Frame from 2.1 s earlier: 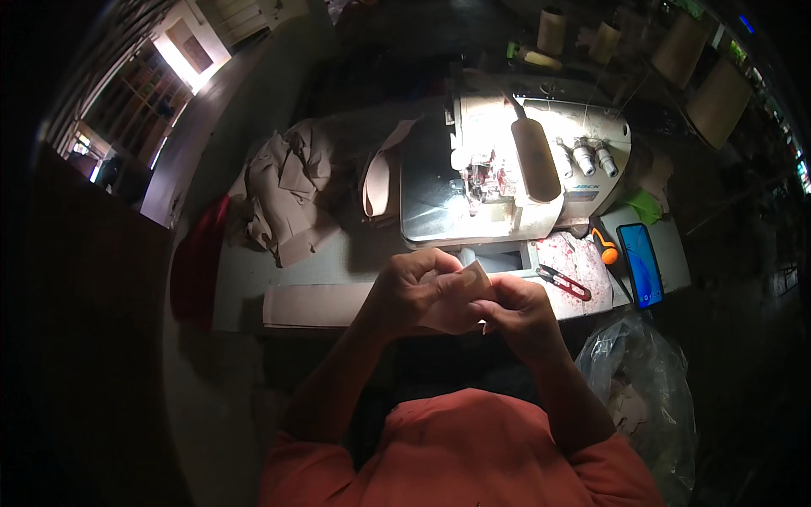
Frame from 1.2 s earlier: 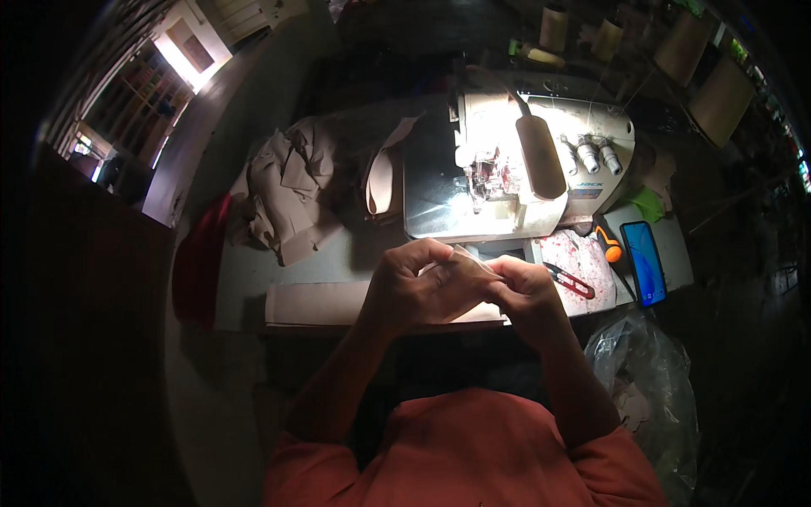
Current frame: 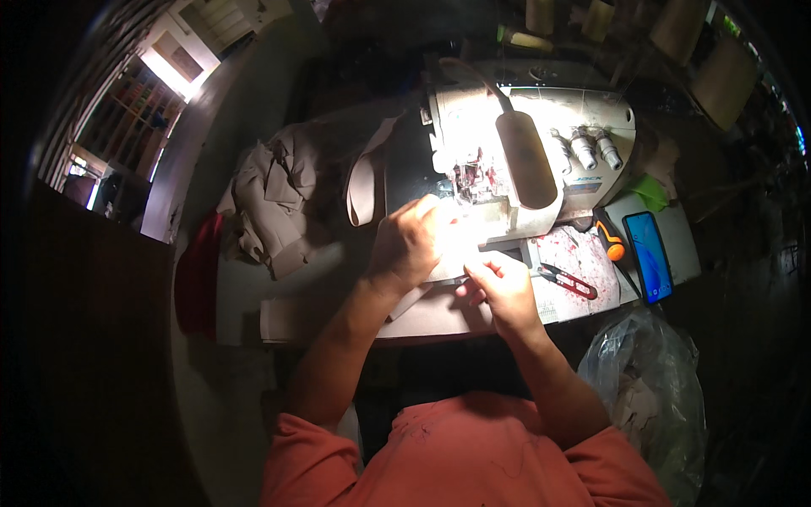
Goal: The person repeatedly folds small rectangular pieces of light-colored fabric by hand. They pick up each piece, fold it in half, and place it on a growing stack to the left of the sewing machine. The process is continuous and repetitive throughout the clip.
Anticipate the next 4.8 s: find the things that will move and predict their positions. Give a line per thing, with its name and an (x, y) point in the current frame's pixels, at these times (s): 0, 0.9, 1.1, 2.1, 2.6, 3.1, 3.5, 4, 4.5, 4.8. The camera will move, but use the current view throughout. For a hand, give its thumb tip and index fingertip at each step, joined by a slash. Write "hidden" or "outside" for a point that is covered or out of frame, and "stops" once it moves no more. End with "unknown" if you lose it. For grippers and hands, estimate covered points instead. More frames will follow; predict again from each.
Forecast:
beige fabric strip: (441, 262) (433, 220) (405, 203) (375, 178) stops
beige fabric strip: (393, 322) (393, 322) (393, 322) (393, 322) (379, 312) (391, 312) (371, 316) (434, 339) (438, 309) (449, 255)
left hand: (456, 227)/(457, 220) (431, 213)/(438, 195) (417, 162)/(414, 143) (485, 293)/(483, 287) (473, 286)/(478, 280) (378, 333)/(407, 316) (308, 312)/(304, 282) (454, 310)/(456, 282) (448, 274)/(444, 273) (457, 231)/(456, 220)
right hand: (471, 266)/(466, 270) (488, 267)/(479, 252) (527, 277)/(522, 267) (522, 279)/(517, 279) (510, 288)/(512, 287) (489, 293)/(487, 293) (485, 290)/(471, 287) (468, 323)/(455, 312) (464, 308)/(455, 289) (472, 268)/(470, 251)

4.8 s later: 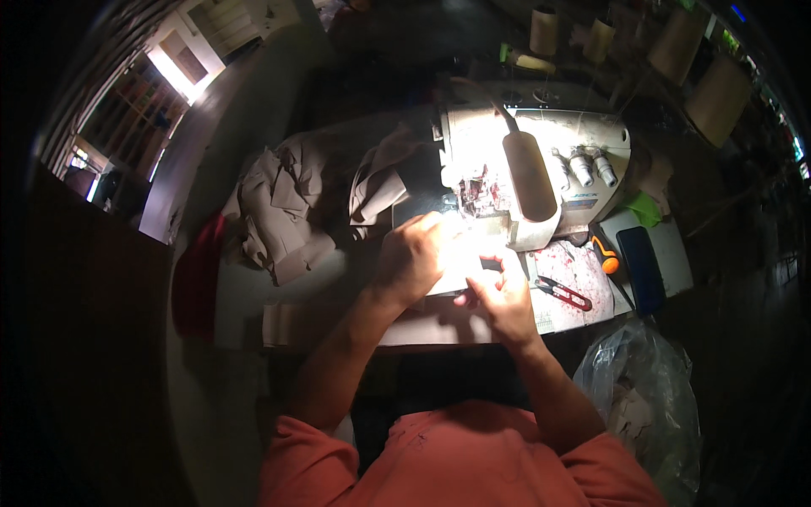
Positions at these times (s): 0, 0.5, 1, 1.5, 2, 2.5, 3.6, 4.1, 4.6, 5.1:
beige fabric strip: (451, 266) (452, 256) (451, 257) (448, 242) (387, 196) stops
beige fabric strip: (399, 327) (399, 327) (399, 327) (399, 327) (399, 327) (399, 327) (389, 319) (415, 312) (441, 350) (440, 337)
left hand: (459, 243)/(460, 233) (459, 233)/(462, 224) (453, 233)/(456, 227) (447, 235)/(450, 218) (391, 208)/(394, 199) (489, 310)/(476, 305) (439, 360)/(447, 351) (385, 323)/(385, 292) (464, 326)/(463, 306) (444, 310)/(444, 314)
right hand: (473, 279)/(471, 263) (473, 267)/(465, 257) (472, 271)/(465, 259) (476, 272)/(468, 257) (514, 299)/(513, 289) (525, 317)/(525, 301) (487, 307)/(487, 304) (479, 302)/(463, 301) (470, 343)/(463, 323) (460, 345)/(457, 308)

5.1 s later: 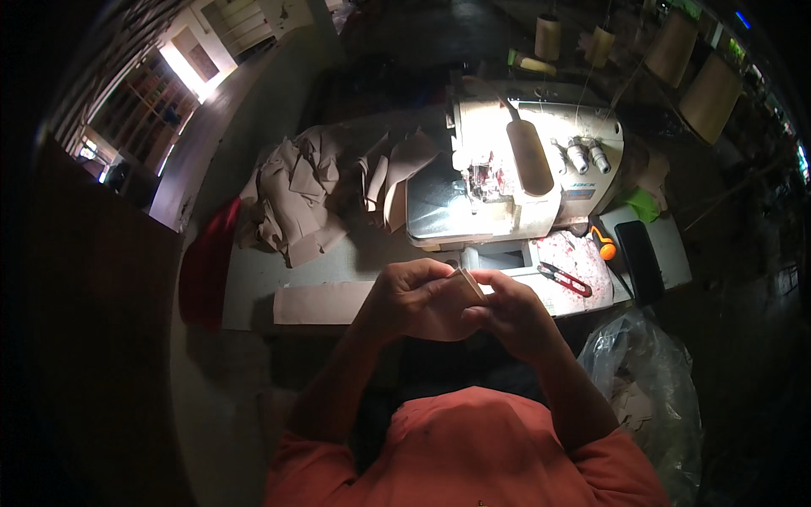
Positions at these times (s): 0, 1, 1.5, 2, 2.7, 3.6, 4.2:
beige fabric strip: (446, 313) (454, 245) (442, 215) (428, 194) (416, 193) (416, 192) (376, 172)
left hand: (452, 280)/(451, 286) (459, 218)/(463, 209) (442, 210)/(446, 193) (444, 161)/(444, 146) (430, 156)/(429, 151) (423, 144)/(426, 136) (490, 284)/(480, 278)
right hand: (466, 316)/(463, 282) (475, 249)/(469, 239) (515, 262)/(509, 249) (529, 284)/(522, 277) (479, 273)/(473, 264) (458, 224)/(455, 208) (534, 297)/(529, 290)

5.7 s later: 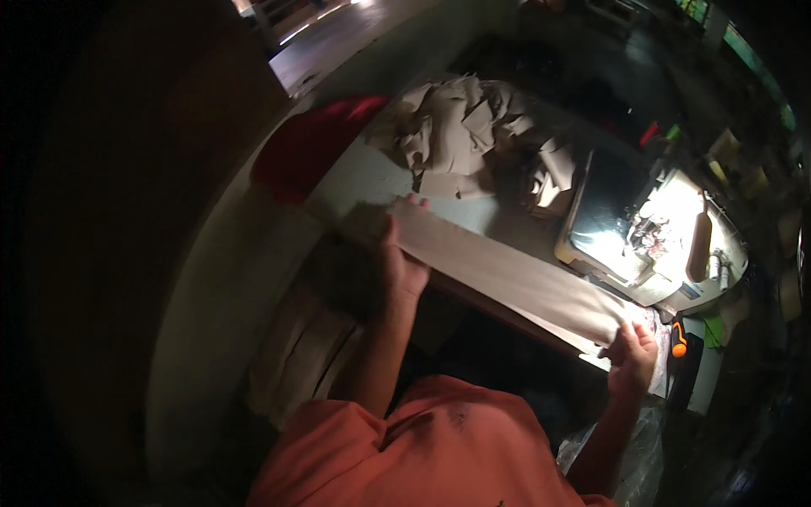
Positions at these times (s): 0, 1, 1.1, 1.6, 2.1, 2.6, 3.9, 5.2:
beige fabric strip: (507, 274) (577, 316) (582, 305) (595, 266) (590, 241) (586, 164) stops
beige fabric strip: hidden (555, 292) (555, 292) (555, 292) (555, 292) (555, 292) (537, 272) (564, 313)
left hand: (396, 217)/(417, 203) (587, 288)/(580, 289) (590, 280)/(583, 281) (598, 252)/(603, 245) (584, 235)/(594, 223) (585, 254)/(591, 246) (485, 275)/(506, 281) (590, 294)/(584, 292)
right hand: (623, 323)/(619, 322) (584, 326)/(582, 317) (587, 317)/(586, 308) (593, 288)/(593, 274) (602, 290)/(599, 277) (587, 327)/(593, 324) (606, 289)/(599, 288) (583, 328)/(578, 319)

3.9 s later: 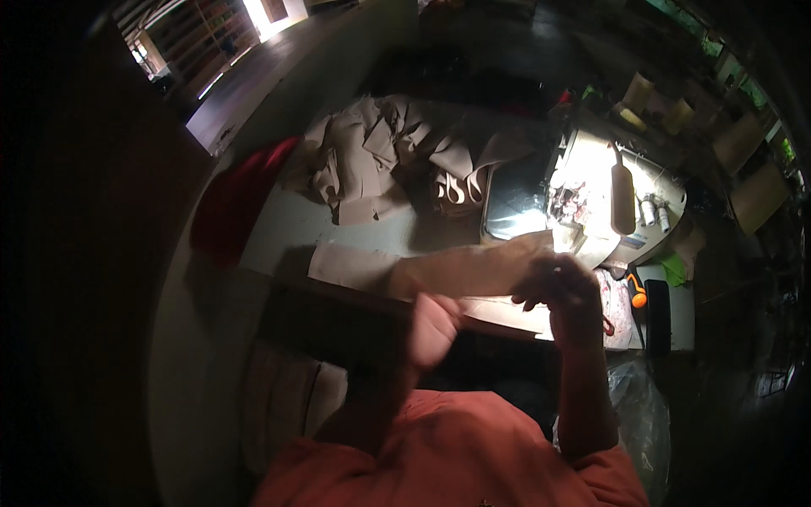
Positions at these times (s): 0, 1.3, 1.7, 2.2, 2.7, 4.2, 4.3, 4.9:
beige fabric strip: (463, 273) (501, 305) (524, 266) (522, 252) (508, 224) (472, 173) stops
ragged beige fabric strip: hidden (456, 301) (456, 301) (456, 301) (456, 301) (503, 301) (507, 304) (609, 344)
left hand: (419, 285)/(441, 286) (526, 279)/(520, 279) (535, 243)/(532, 233) (532, 236)/(537, 226) (513, 214)/(520, 202) (490, 272)/(484, 269) (492, 270)/(490, 269) (468, 312)/(469, 290)
right hand: (539, 271)/(531, 272) (529, 312)/(523, 306) (538, 278)/(538, 266) (535, 269)/(532, 256) (554, 279)/(550, 269) (584, 308)/(575, 311) (579, 312)/(573, 305) (656, 349)/(643, 346)

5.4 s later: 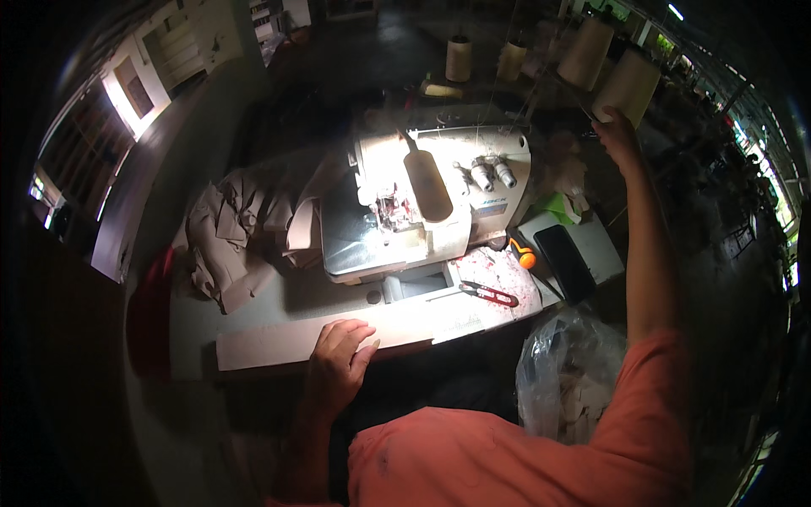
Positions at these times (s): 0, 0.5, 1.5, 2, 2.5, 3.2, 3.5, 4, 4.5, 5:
beige fabric strip: (310, 340) (310, 340) (317, 335) (335, 340) (370, 345) (369, 307) (375, 272) (374, 259) (331, 236) (319, 201)
left hand: (370, 345)/(368, 333) (406, 319)/(397, 318) (191, 350)/(194, 323) (411, 352)/(391, 301) (383, 312)/(379, 317) (378, 275)/(370, 276) (378, 265)/(378, 255) (368, 259)/(370, 249) (341, 199)/(337, 180) (415, 324)/(405, 321)
right hand: (592, 126)/(598, 116) (485, 304)/(480, 297) (415, 308)/(409, 310) (402, 324)/(392, 323) (393, 346)/(394, 298) (390, 309)/(393, 283) (391, 293)/(398, 277) (391, 278)/(384, 267) (442, 300)/(437, 294) (433, 313)/(438, 311)

